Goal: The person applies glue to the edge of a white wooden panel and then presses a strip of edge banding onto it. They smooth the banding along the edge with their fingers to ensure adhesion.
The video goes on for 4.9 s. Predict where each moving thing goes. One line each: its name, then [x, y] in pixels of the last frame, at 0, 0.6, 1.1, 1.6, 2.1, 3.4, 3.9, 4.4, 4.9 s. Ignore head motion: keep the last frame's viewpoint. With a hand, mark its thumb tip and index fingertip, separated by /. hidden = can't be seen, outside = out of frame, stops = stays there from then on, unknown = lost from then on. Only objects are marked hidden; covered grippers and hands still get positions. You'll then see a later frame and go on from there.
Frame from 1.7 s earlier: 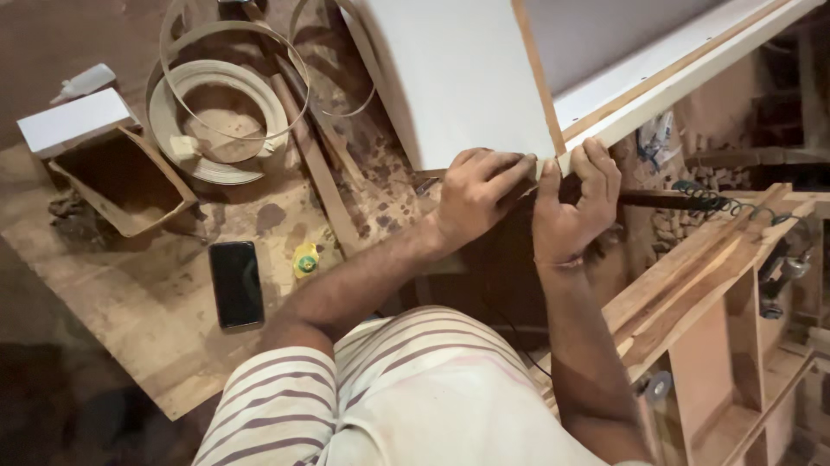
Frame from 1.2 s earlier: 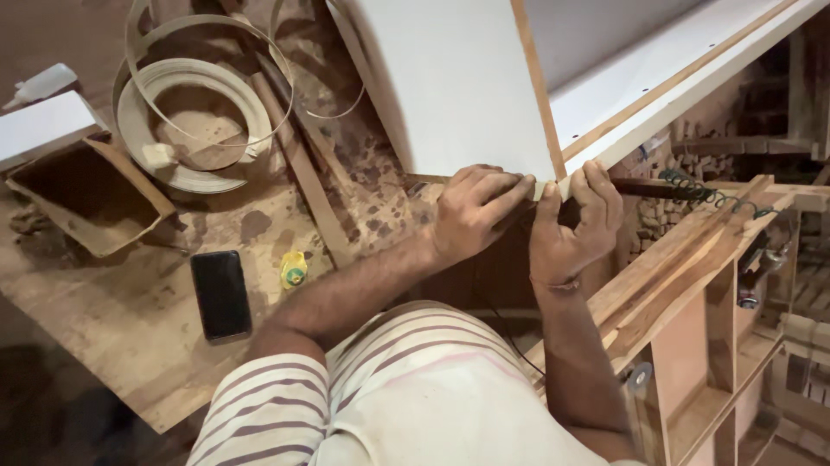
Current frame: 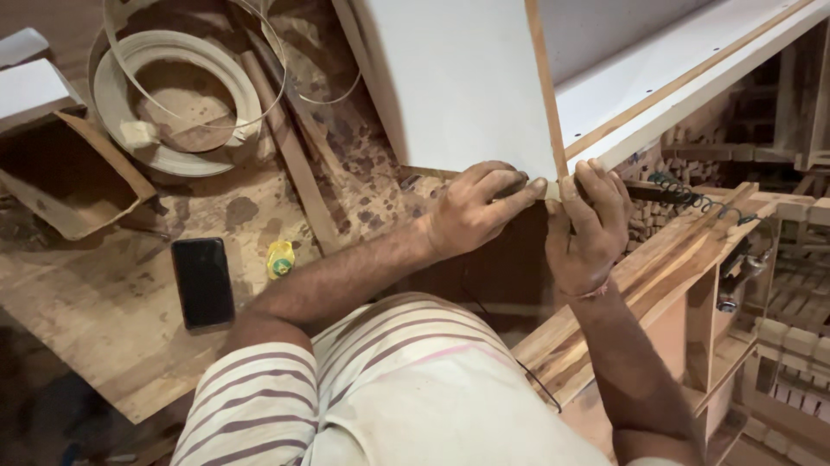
right hand: [555, 194]/[567, 176] [549, 198]/[574, 173] [552, 197]/[562, 193] [557, 204]/[568, 207] [560, 206]/[568, 217] [562, 207]/[570, 216] [546, 210]/[561, 198] [563, 202]/[592, 189] [562, 187]/[570, 180]

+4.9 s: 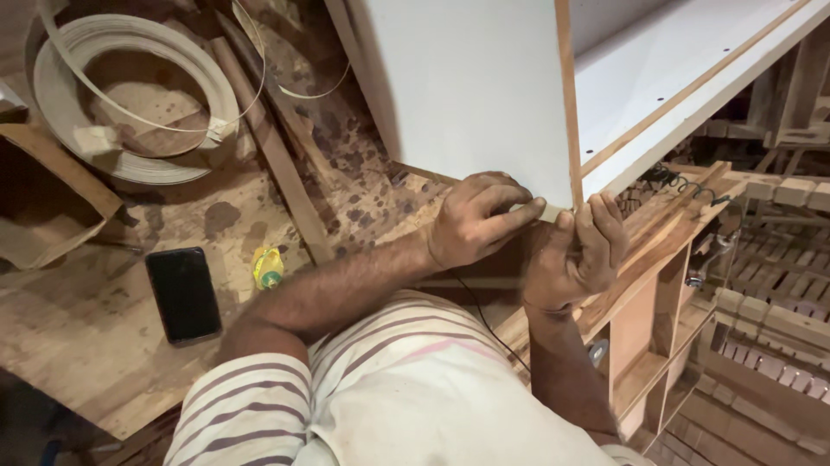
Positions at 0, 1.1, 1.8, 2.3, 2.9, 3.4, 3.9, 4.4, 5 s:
left hand: [530, 219]/[539, 201] [530, 221]/[540, 204] [513, 223]/[516, 199] [512, 218]/[513, 194] [508, 209]/[515, 189] [510, 212]/[513, 194] [511, 215]/[511, 197] [510, 216]/[511, 201] [501, 232]/[490, 196]
right hand: [568, 213]/[577, 207] [562, 211]/[576, 210] [573, 213]/[580, 213] [575, 213]/[585, 215] [574, 212]/[584, 215] [521, 202]/[601, 212] [563, 209]/[578, 209] [523, 211]/[591, 206] [550, 206]/[589, 203]

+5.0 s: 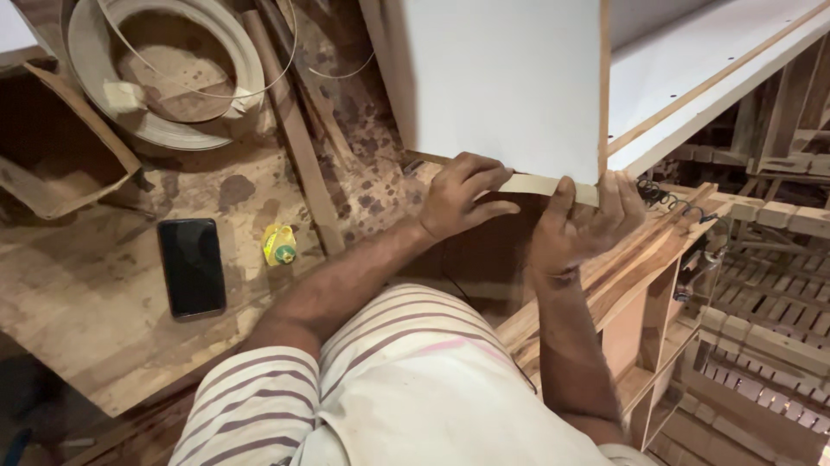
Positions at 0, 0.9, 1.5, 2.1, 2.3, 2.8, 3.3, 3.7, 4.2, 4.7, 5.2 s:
left hand: [516, 207]/[507, 170] [497, 185]/[504, 163] [502, 185]/[504, 163] [503, 177]/[504, 162] [504, 176]/[507, 160] [500, 177]/[503, 162] [499, 178]/[502, 162] [500, 186]/[502, 164] [471, 184]/[475, 158] stops
right hand: [567, 179]/[606, 176] [579, 179]/[620, 174] [578, 181]/[620, 176] [543, 178]/[625, 183] [548, 174]/[634, 182] [567, 170]/[633, 175] [577, 202]/[631, 192] [503, 178]/[504, 178] [508, 172]/[504, 172] [514, 175]/[517, 168] [517, 176]/[520, 166]

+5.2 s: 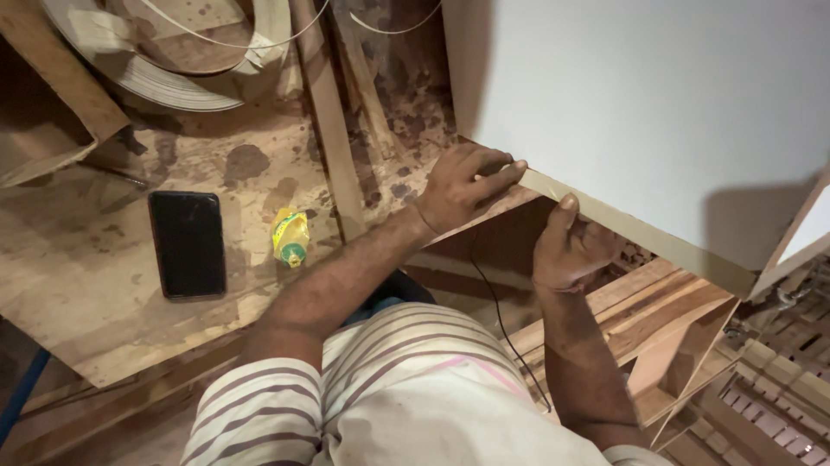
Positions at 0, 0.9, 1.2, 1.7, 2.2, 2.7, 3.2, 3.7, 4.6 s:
beige edge banding strip: [594, 210] [590, 208] [585, 198] [580, 186] [586, 184] [591, 192] [587, 196] [602, 203] [604, 204]
left hand: [516, 189]/[524, 166] [509, 184]/[517, 165] [511, 180]/[516, 167] [508, 179]/[514, 161] [515, 176]/[515, 156] [506, 182]/[507, 155] [470, 167]/[473, 143] [476, 169]/[475, 141] [457, 167]/[447, 137]
right hand: [577, 197]/[583, 184] [572, 196]/[575, 188] [556, 197]/[590, 188] [536, 168]/[617, 173] [687, 216]/[728, 226] [517, 161]/[531, 153] [503, 163]/[520, 157] [491, 158]/[509, 151] [487, 155]/[513, 147]

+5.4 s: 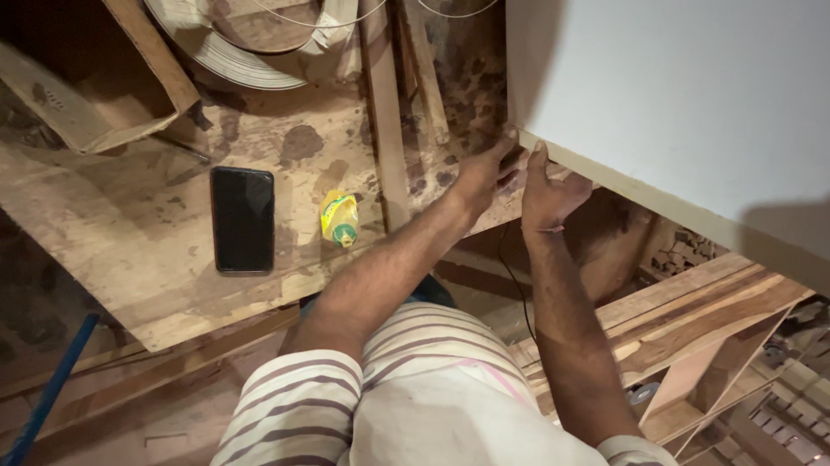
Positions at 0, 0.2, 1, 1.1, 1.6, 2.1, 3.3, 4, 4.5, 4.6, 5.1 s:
white wooden cabinet: [687, 110] [687, 110] [687, 110] [687, 110] [687, 110] [809, 99] [785, 96] outside outside outside outside
beige edge banding strip: [661, 203] [661, 203] [662, 198] [666, 195] [651, 176] [644, 172] [729, 235] stops
left hand: [510, 132]/[520, 138] [516, 133]/[524, 138] [508, 127]/[506, 116] [509, 123]/[504, 114] [536, 179]/[523, 148] [645, 245]/[600, 180] [612, 171]/[556, 111] [752, 168]/[702, 69] [750, 129]/[676, 44] [726, 123]/[656, 45] [635, 83]/[579, 30]
right hand: [540, 143]/[567, 136] [542, 144]/[565, 136] [525, 132]/[572, 129] [522, 130]/[567, 128] [555, 191]/[567, 195] outside outside outside outside outside outside

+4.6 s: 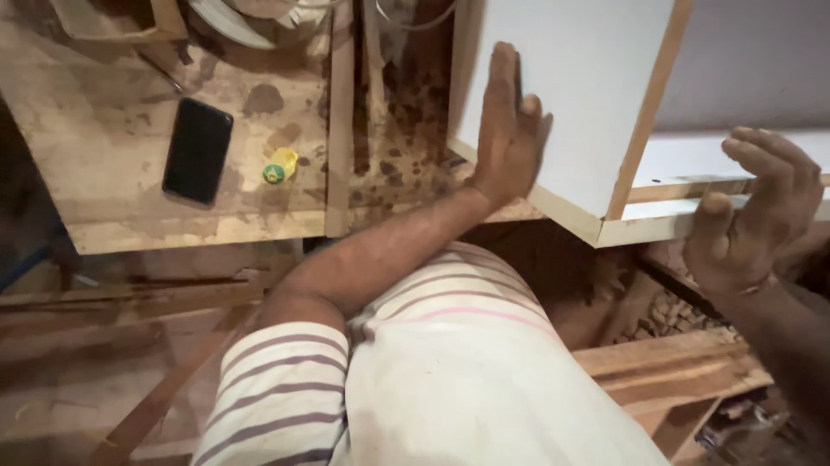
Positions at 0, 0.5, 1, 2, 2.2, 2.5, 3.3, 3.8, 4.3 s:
white wooden cabinet: [668, 110] [676, 100] [671, 112] [736, 87] [755, 89] [775, 102] [781, 104] [789, 113] [789, 113]
left hand: [528, 98]/[500, 46] [500, 87]/[478, 53] [476, 87]/[461, 51] [584, 131]/[575, 25] [612, 136]/[606, 15] [581, 127]/[587, 2] [596, 104]/[573, 8] [607, 211]/[586, 103] [598, 253]/[596, 213]
right hand: [717, 191]/[729, 146] [739, 184]/[765, 122] [758, 202]/[781, 134] [697, 168]/[720, 113] [683, 183]/[688, 126] [673, 168]/[654, 134] [617, 126]/[688, 27] [664, 192]/[699, 134] [613, 200]/[614, 192]

